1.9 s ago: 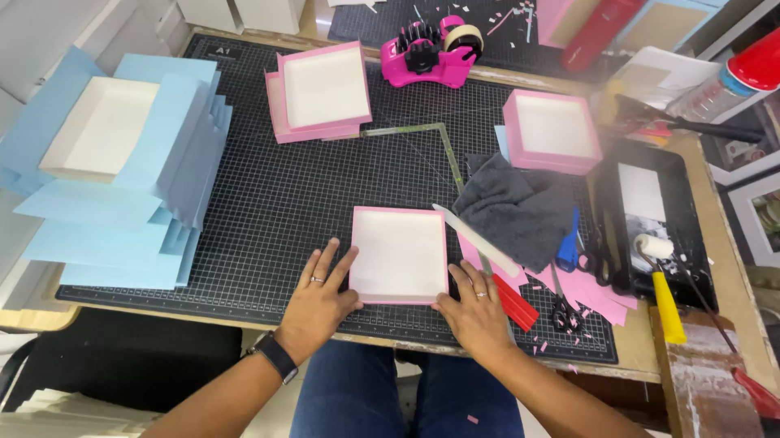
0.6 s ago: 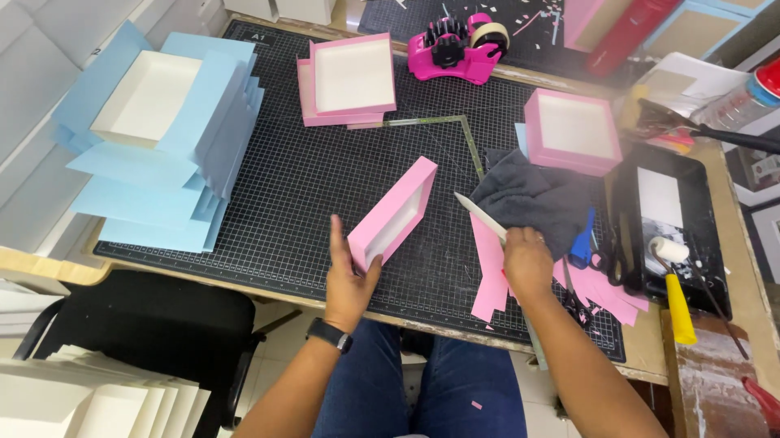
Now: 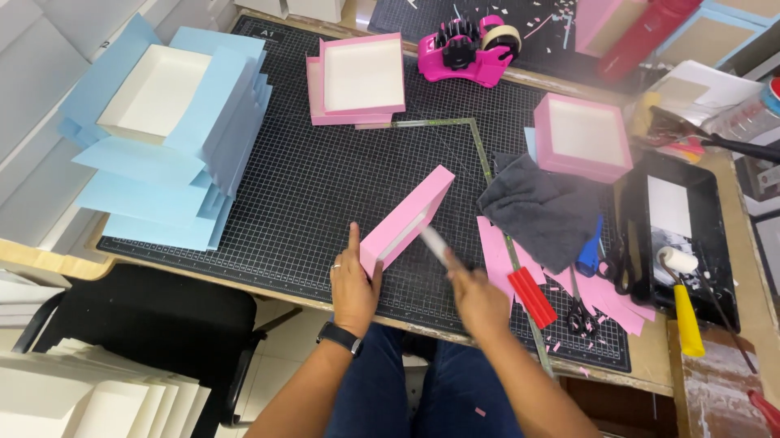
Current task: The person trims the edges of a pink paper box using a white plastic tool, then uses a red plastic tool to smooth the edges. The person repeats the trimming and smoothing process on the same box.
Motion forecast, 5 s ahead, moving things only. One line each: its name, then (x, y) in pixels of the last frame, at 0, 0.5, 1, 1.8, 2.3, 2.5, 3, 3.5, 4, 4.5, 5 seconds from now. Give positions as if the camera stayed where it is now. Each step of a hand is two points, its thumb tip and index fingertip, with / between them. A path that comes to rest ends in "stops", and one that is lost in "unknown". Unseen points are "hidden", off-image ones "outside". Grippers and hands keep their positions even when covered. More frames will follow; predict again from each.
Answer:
white plastic bone folder: (446, 254) (419, 279) (442, 249) (430, 268) (404, 294) (402, 293) (434, 274) (436, 275) (398, 308) (437, 270) (421, 287)
left hand: (379, 264)/(350, 225) (377, 265)/(352, 226) (378, 268)/(353, 226) (381, 260)/(372, 224) (382, 260)/(372, 221) (383, 261)/(373, 222) (382, 266)/(375, 229) (384, 265)/(377, 224) stops
right hand: (447, 274)/(443, 255) (429, 307)/(422, 283) (446, 269)/(442, 254) (434, 293)/(440, 292) (421, 317)/(404, 302) (412, 310)/(405, 303) (443, 302)/(442, 304) (448, 301)/(447, 303) (405, 336)/(399, 308) (444, 301)/(439, 312) (426, 318)/(426, 313)

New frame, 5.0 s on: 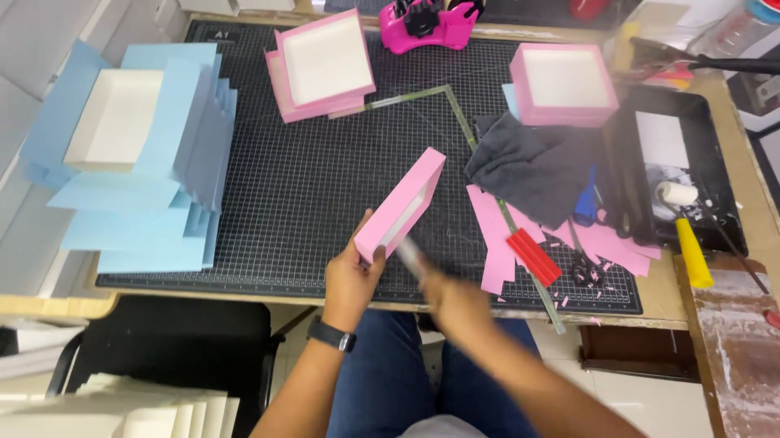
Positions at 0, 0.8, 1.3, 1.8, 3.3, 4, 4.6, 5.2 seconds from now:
shallow pink paper box: (400, 206) (399, 207) (401, 206) (402, 208) (357, 288) (340, 269) (367, 208) (386, 204)
white plastic bone folder: (418, 265) (436, 244) (447, 229) (447, 234) (444, 229) (406, 309) (456, 242) (395, 275)
left hand: (380, 253)/(366, 214) (380, 253)/(365, 215) (380, 255)/(367, 215) (380, 250)/(365, 215) (360, 243)/(354, 211) (326, 300)/(315, 297) (341, 240)/(328, 242) (360, 247)/(345, 224)
right hand: (428, 295)/(428, 290) (459, 274)/(461, 282) (454, 252)/(452, 241) (453, 254)/(450, 228) (436, 255)/(452, 258) (423, 318)/(425, 309) (466, 265)/(460, 236) (404, 295)/(399, 278)

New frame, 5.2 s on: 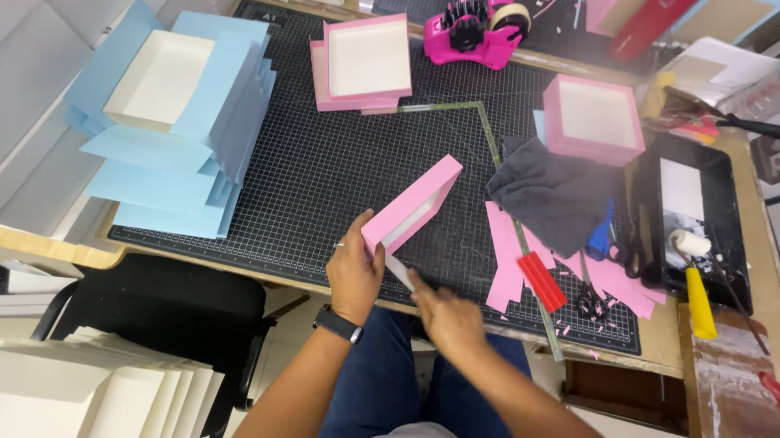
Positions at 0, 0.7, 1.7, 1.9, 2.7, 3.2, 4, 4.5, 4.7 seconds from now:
shallow pink paper box: (412, 206) (410, 212) (416, 218) stops
white plastic bone folder: (407, 277) (428, 263) (398, 291) (452, 251) (401, 305) (454, 255) (456, 245) (445, 257) (431, 274)
left hand: (378, 244)/(369, 219) (382, 247)/(371, 242) (389, 252)/(373, 258) (387, 252)/(372, 257) (398, 255)/(378, 264) (387, 258)/(376, 255) (392, 265)/(384, 241) (399, 263)/(381, 252) (409, 266)/(385, 249)
right hand: (414, 298)/(410, 281) (440, 285)/(436, 260) (403, 313)/(403, 304) (449, 281)/(447, 270) (405, 323)/(403, 302) (458, 272)/(456, 252) (460, 263)/(459, 247) (447, 277)/(448, 259) (439, 293)/(440, 285)

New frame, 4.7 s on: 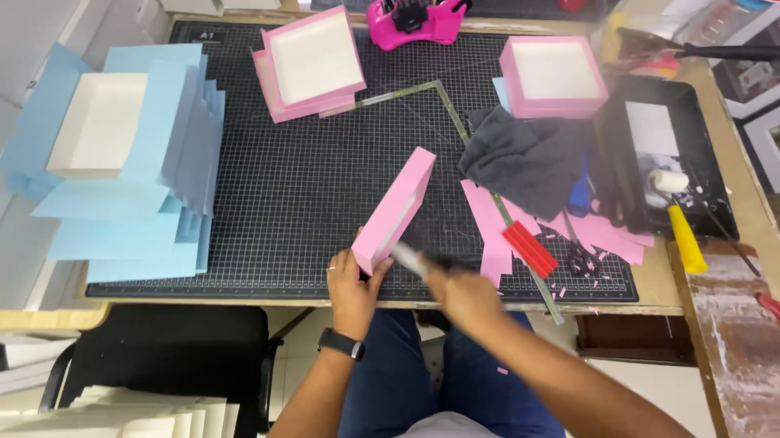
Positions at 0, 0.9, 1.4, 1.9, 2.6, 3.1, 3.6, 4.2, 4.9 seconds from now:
shallow pink paper box: (394, 211) (396, 213) (396, 209) (395, 210) (393, 209) (376, 233) stops
white plastic bone folder: (417, 264) (412, 281) (436, 230) (405, 290) (405, 294) (439, 276) (465, 221) (466, 213) (452, 254)
left hand: (393, 261)/(366, 249) (393, 264)/(363, 237) (396, 262)/(369, 245) (393, 263)/(365, 237) (392, 261)/(366, 253) (383, 266)/(378, 262) (381, 264)/(386, 245) (380, 262)/(385, 244) (404, 276)/(404, 249)
right hand: (428, 281)/(429, 273) (422, 297)/(416, 279) (447, 253)/(445, 242) (412, 310)/(405, 281) (412, 309)/(413, 302) (458, 297)/(442, 275) (465, 241)/(464, 219) (476, 225)/(469, 211) (444, 246)/(445, 235)

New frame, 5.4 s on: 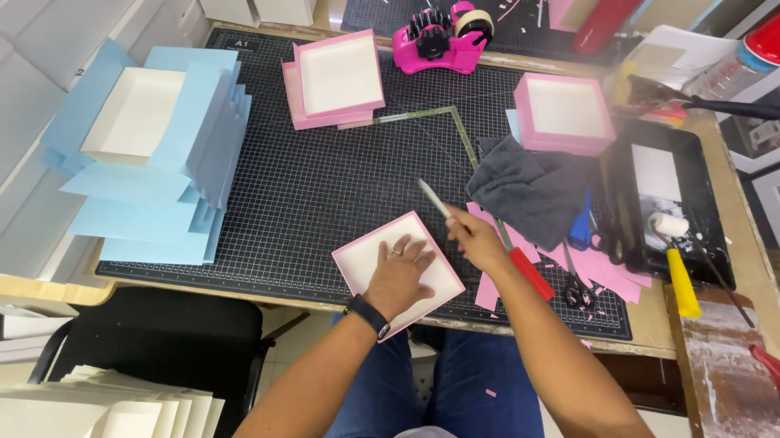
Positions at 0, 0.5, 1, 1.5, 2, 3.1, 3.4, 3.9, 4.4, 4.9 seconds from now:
shallow pink paper box: (399, 275) (399, 275) (399, 270) (400, 263) (394, 269) (402, 266) (402, 267) (391, 258) (380, 267) (382, 266)
white plastic bone folder: (444, 209) (431, 206) (443, 204) (480, 258) (461, 266) (461, 216) (457, 226) (487, 269) (458, 241) (451, 239)
left hand: (431, 295)/(433, 256) (432, 295)/(434, 255) (431, 299)/(435, 258) (446, 272)/(430, 234) (442, 276)/(448, 250) (442, 274)/(435, 237) (442, 273)/(434, 236) (435, 292)/(442, 271) (443, 270)/(435, 238) (431, 256)/(435, 238)
right hand: (450, 222)/(444, 210) (440, 213)/(429, 206) (458, 225)/(446, 200) (490, 286)/(485, 256) (456, 282)/(461, 251) (479, 228)/(457, 213) (474, 250)/(459, 220) (490, 297)/(490, 264) (461, 265)/(458, 233) (470, 266)/(453, 239)

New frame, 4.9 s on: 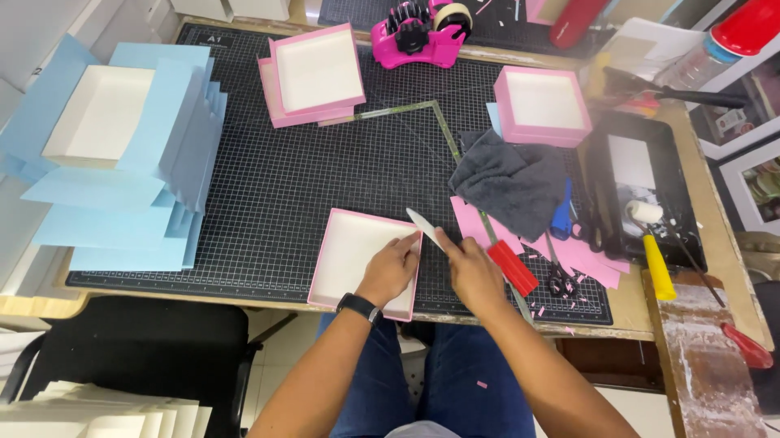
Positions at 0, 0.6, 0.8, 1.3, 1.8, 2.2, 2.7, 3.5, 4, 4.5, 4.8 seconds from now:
shallow pink paper box: (366, 264) (365, 264) (366, 264) (372, 247) (358, 253) stops
white plastic bone folder: (434, 235) (468, 223) (539, 219) (582, 239) stops
red plastic scraper: (513, 268) (513, 268) (513, 268) (507, 261) (445, 222) (398, 192) (386, 198) (439, 257) (425, 255) stops
left hand: (415, 252)/(418, 234) (407, 259)/(409, 245) (379, 349)/(391, 300) (339, 237)/(324, 209) (362, 253)/(346, 214) (368, 255)/(355, 222) (368, 252)/(355, 220) (372, 246)/(354, 214) stops
right hand: (453, 260)/(436, 234) (471, 248)/(472, 219) (528, 244)/(541, 216) (500, 263)/(516, 244) (448, 227)/(449, 213) (414, 205)/(402, 191) (405, 205)/(393, 195) (429, 260)/(441, 243) (423, 256)/(429, 245) stops

